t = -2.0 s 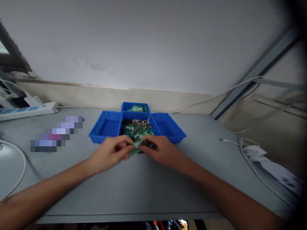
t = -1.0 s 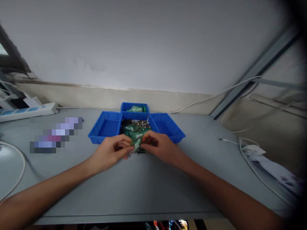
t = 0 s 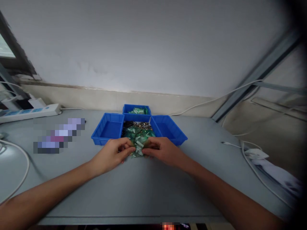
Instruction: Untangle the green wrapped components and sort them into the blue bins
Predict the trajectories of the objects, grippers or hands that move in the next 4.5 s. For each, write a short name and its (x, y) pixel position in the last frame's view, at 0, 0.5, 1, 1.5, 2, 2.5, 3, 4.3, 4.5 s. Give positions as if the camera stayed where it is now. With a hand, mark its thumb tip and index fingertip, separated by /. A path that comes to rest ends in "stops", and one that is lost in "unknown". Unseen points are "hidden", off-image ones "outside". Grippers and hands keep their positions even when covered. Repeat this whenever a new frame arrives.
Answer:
small green plastic bag: (139, 149) (140, 105) hidden hidden hidden hidden hidden hidden hidden
small green plastic bag: hidden hidden hidden (145, 130) (136, 154) (138, 150) (143, 144) (140, 153) (140, 155)
left hand: (135, 149)/(131, 154) (132, 162)/(125, 167) (133, 164)/(126, 169) (139, 163)/(135, 162) (137, 160)/(133, 160) (135, 159)/(133, 162) (133, 156)/(131, 159) (136, 157)/(138, 153) (135, 159)/(138, 155)
right hand: (143, 150)/(145, 152) (146, 108)/(145, 108) (143, 138)/(145, 133) (154, 128)/(145, 121) (139, 154)/(133, 151) (142, 161)/(140, 157) (140, 151)/(143, 137) (141, 158)/(141, 160) (142, 160)/(142, 162)

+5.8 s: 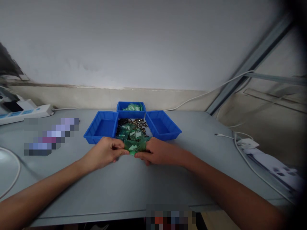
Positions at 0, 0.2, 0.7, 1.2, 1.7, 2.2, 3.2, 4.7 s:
small green plastic bag: (135, 147) (135, 147) (134, 152) (134, 151) (134, 150) (132, 139) (130, 148) (131, 141)
right hand: (136, 156)/(147, 164) (137, 156)/(149, 164) (137, 158)/(145, 161) (137, 159)/(146, 161) (136, 157)/(154, 167) (145, 167)/(160, 159) (132, 160)/(132, 151) (134, 144)/(137, 156)

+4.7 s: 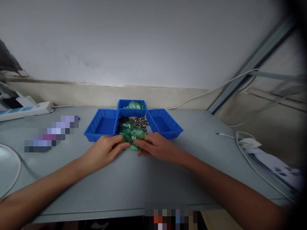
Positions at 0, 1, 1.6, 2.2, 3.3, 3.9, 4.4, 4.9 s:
small green plastic bag: (132, 139) (135, 143) (135, 148) (133, 146) (134, 153) (134, 152) (133, 154) (131, 149)
left hand: (128, 145)/(123, 151) (129, 148)/(131, 136) (125, 152)/(136, 141) (128, 149)/(120, 156) (128, 157)/(121, 162) (129, 157)/(121, 160) (130, 148)/(121, 161) (130, 143)/(123, 159)
right hand: (135, 142)/(138, 154) (136, 146)/(146, 159) (135, 147)/(146, 162) (138, 140)/(145, 146) (136, 157)/(142, 153) (138, 156)/(134, 149) (136, 149)/(132, 142) (139, 154)/(132, 150)

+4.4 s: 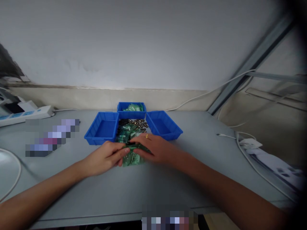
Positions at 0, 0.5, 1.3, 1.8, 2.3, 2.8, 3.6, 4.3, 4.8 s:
small green plastic bag: (132, 157) (131, 152) (133, 157) (135, 159) (136, 155) (134, 154) (135, 146) stops
left hand: (129, 150)/(121, 163) (130, 146)/(123, 161) (127, 162)/(128, 159) (127, 159)/(124, 161) (130, 153)/(131, 149) (128, 162)/(125, 158) (123, 154)/(129, 150) (126, 150)/(122, 154) (127, 150)/(119, 155)
right hand: (136, 152)/(132, 144) (139, 157)/(132, 153) (139, 159)/(133, 158) (137, 166)/(135, 154) (139, 161)/(133, 152) (135, 163)/(136, 152) (137, 145)/(134, 143) (144, 146)/(147, 150) (137, 148)/(142, 149)

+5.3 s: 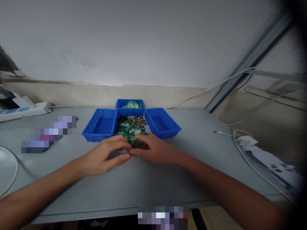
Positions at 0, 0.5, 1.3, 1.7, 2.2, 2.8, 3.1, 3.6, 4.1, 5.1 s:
small green plastic bag: (135, 144) (131, 145) (129, 133) (131, 102) hidden hidden hidden hidden hidden hidden
small green plastic bag: hidden hidden hidden hidden hidden (133, 132) (127, 143) (130, 150) (130, 146) (133, 150)
left hand: (129, 155)/(132, 153) (127, 145)/(120, 149) (123, 139)/(124, 138) (125, 150)/(127, 151) (124, 157)/(121, 160) (129, 155)/(122, 159) (129, 146)/(123, 158) (128, 153)/(120, 161) (129, 150)/(128, 155) (129, 156)/(131, 155)
right hand: (131, 154)/(136, 152) (134, 144)/(141, 148) (138, 137)/(134, 137) (141, 113)/(136, 107) (136, 120)/(128, 118) (140, 127)/(134, 126) (138, 150)/(131, 147) (141, 167)/(137, 166) (139, 153)/(137, 154) (136, 157)/(127, 143)

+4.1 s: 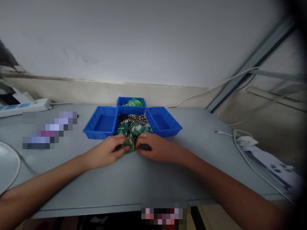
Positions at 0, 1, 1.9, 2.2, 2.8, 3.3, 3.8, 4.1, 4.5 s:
small green plastic bag: (130, 144) (134, 148) (134, 153) (134, 153) (134, 155) (133, 153) stops
left hand: (130, 147)/(128, 153) (130, 154)/(131, 153) (130, 151)/(133, 144) (128, 149)/(132, 145) (130, 150)/(132, 146) (130, 148)/(128, 151) (132, 152)/(132, 149) (131, 151)/(127, 155) (131, 152)/(133, 151)
right hand: (140, 151)/(137, 152) (137, 154)/(128, 141) (136, 152)/(133, 151) (135, 150)/(132, 150) (135, 152)/(134, 148) (135, 150)/(134, 147) (136, 151)/(136, 152) (136, 155)/(135, 150) (137, 151)/(138, 151)

